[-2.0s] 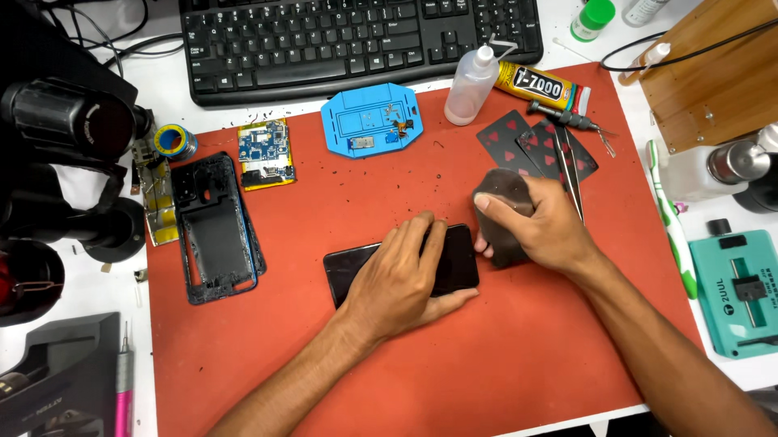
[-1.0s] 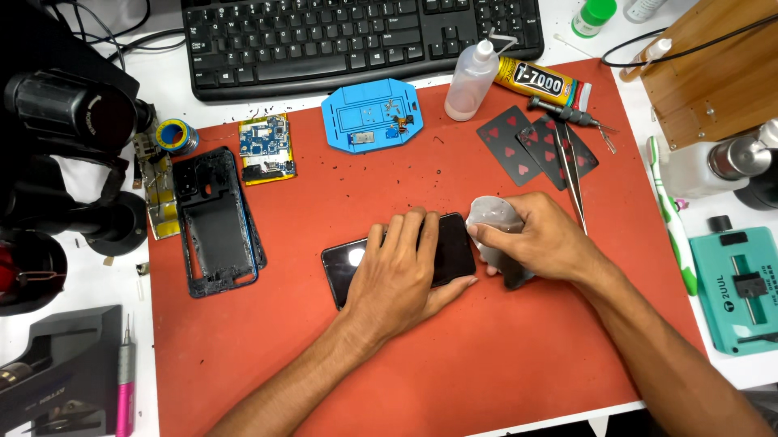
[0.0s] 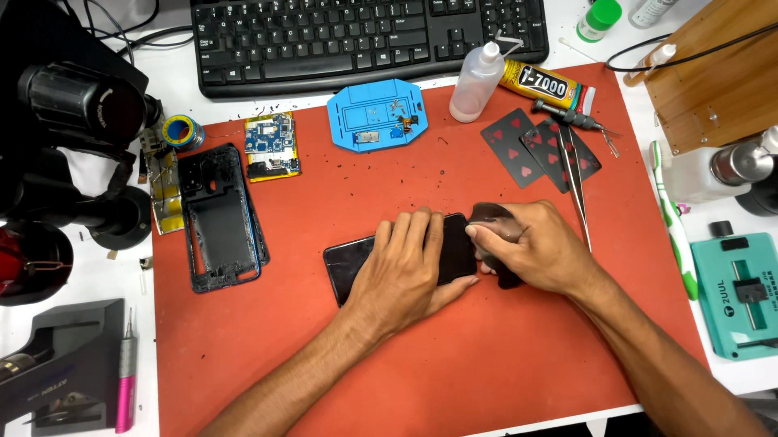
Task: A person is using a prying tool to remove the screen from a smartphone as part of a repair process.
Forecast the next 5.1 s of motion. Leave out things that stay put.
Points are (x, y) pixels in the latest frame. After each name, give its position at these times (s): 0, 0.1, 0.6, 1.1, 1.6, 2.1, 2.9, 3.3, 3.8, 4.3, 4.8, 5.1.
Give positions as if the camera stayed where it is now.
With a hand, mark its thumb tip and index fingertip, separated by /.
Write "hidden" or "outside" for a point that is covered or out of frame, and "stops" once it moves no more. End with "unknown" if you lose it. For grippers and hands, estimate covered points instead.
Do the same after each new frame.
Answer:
black smartphone: (400, 261) (400, 261) (400, 260) (401, 261) (400, 262) (400, 261) (401, 261) (401, 259) (400, 260) (406, 260) (406, 260) (414, 255)
thin metal prying tool: (498, 243) (498, 243) (498, 241) (498, 241) (497, 240) (499, 239) (497, 238) (502, 233) (499, 237) (504, 226) (502, 231) (510, 224)
left hand: (470, 279)/(439, 215) (471, 278)/(440, 215) (469, 279)/(440, 215) (470, 278)/(441, 215) (472, 280)/(444, 215) (475, 279)/(464, 224) (476, 276)/(457, 227) (476, 274)/(451, 226) (473, 274)/(460, 221) (478, 280)/(450, 219) (477, 298)/(445, 227) (436, 240)/(388, 202)
right hand: (474, 229)/(482, 251) (474, 228)/(480, 251) (472, 225)/(474, 246) (473, 221)/(464, 234) (474, 215)/(471, 244) (477, 214)/(476, 247) (470, 219)/(486, 250) (480, 211)/(487, 246) (476, 218)/(482, 244) (484, 221)/(478, 230) (470, 240)/(471, 235) (479, 231)/(484, 223)

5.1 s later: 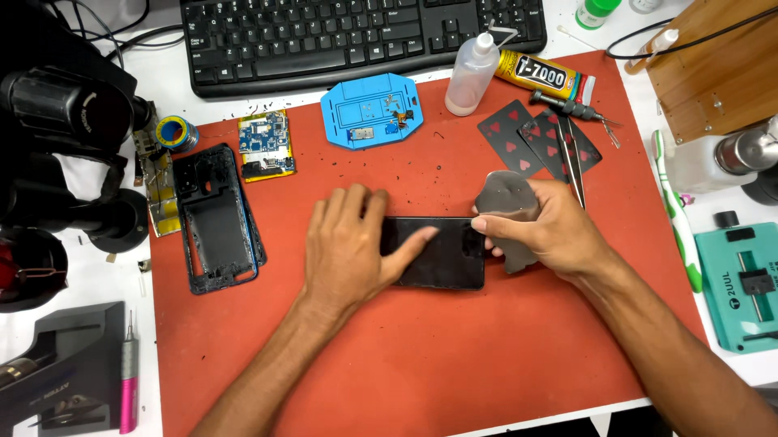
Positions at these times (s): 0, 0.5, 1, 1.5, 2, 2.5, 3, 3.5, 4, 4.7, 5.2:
black smartphone: (411, 252) (392, 222) (398, 235) (408, 240) (411, 241) (410, 241) (411, 246) stops
thin metal prying tool: (508, 220) (495, 231) (480, 253) (475, 248) (473, 248) (469, 247) (477, 268) (483, 277) (487, 284) (493, 295) (496, 297)
left hand: (432, 238)/(383, 200) (398, 199)/(339, 151) (409, 188)/(375, 140) (420, 197)/(394, 153) (423, 202)/(406, 163) (428, 201)/(411, 174) (428, 201)/(411, 186) (428, 201)/(414, 187) (422, 197)/(411, 187) (418, 196)/(409, 189) (416, 197)/(405, 191)
right hand: (476, 227)/(481, 219) (460, 233)/(469, 235) (455, 245)/(453, 258) (453, 235)/(461, 251) (452, 240)/(468, 260) (445, 234)/(465, 255) (453, 261)/(475, 282) (466, 269)/(488, 288) (459, 280)/(483, 305) (468, 294)/(497, 319) (466, 296)/(498, 319)

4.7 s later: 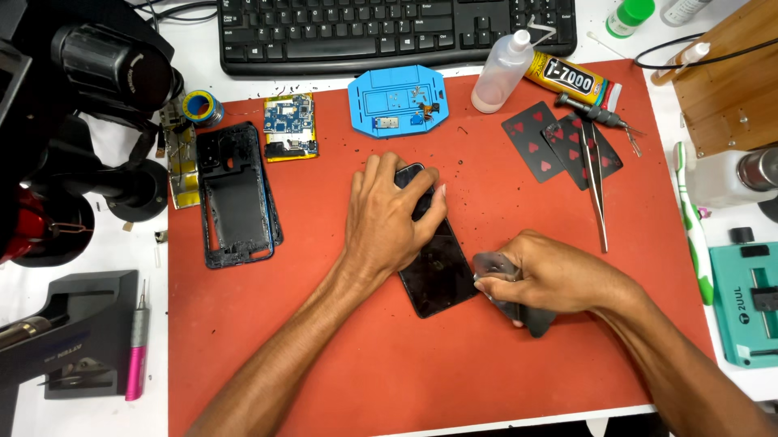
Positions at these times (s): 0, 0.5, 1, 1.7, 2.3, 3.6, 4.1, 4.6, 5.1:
thin metal prying tool: (509, 291) (512, 294) (500, 283) (491, 278) (486, 274) (479, 257) (477, 240) (469, 211) (464, 200)
left hand: (442, 188)/(433, 181) (439, 189)/(428, 183) (426, 189)/(421, 180) (421, 187)/(420, 183) (427, 189)/(424, 184) (427, 192)/(426, 159) (422, 194)/(430, 151) (417, 200)/(428, 147) (420, 198)/(429, 165)
right hand: (484, 289)/(512, 315) (482, 291)/(513, 315) (475, 273)/(506, 305) (467, 264)/(495, 298) (463, 255)/(493, 291) (460, 233)/(477, 270) (454, 208)/(470, 241) (452, 181)/(465, 210) (447, 169)/(460, 197)

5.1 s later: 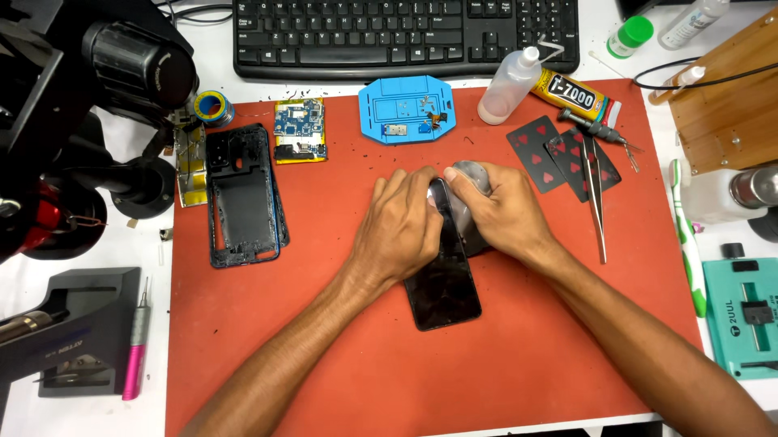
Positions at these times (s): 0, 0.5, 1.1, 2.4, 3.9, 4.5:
thin metal prying tool: (469, 208) (469, 202) (479, 227) (497, 299) (490, 295) (490, 292)
left hand: (428, 204)/(437, 172) (425, 200)/(440, 179) (442, 194)/(439, 179) (441, 203)/(417, 183) (425, 202)/(405, 183) (423, 202)/(404, 182)
right hand: (454, 176)/(466, 204) (452, 171)/(465, 199) (457, 202)/(468, 228) (470, 285)/(494, 320) (469, 279)/(481, 325) (472, 272)/(480, 319)

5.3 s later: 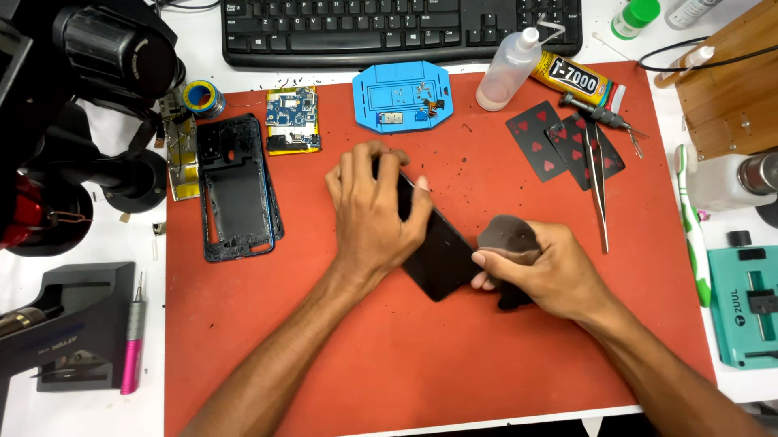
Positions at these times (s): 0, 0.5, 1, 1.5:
thin metal prying tool: (509, 259) (503, 241) (523, 223) (503, 222)
left hand: (421, 187)/(406, 168) (454, 304)/(455, 208) (464, 296)/(454, 212) (463, 295)/(458, 211)
right hand: (477, 257)/(479, 264) (477, 233)/(477, 244) (499, 224)/(507, 238) (485, 233)/(503, 244)

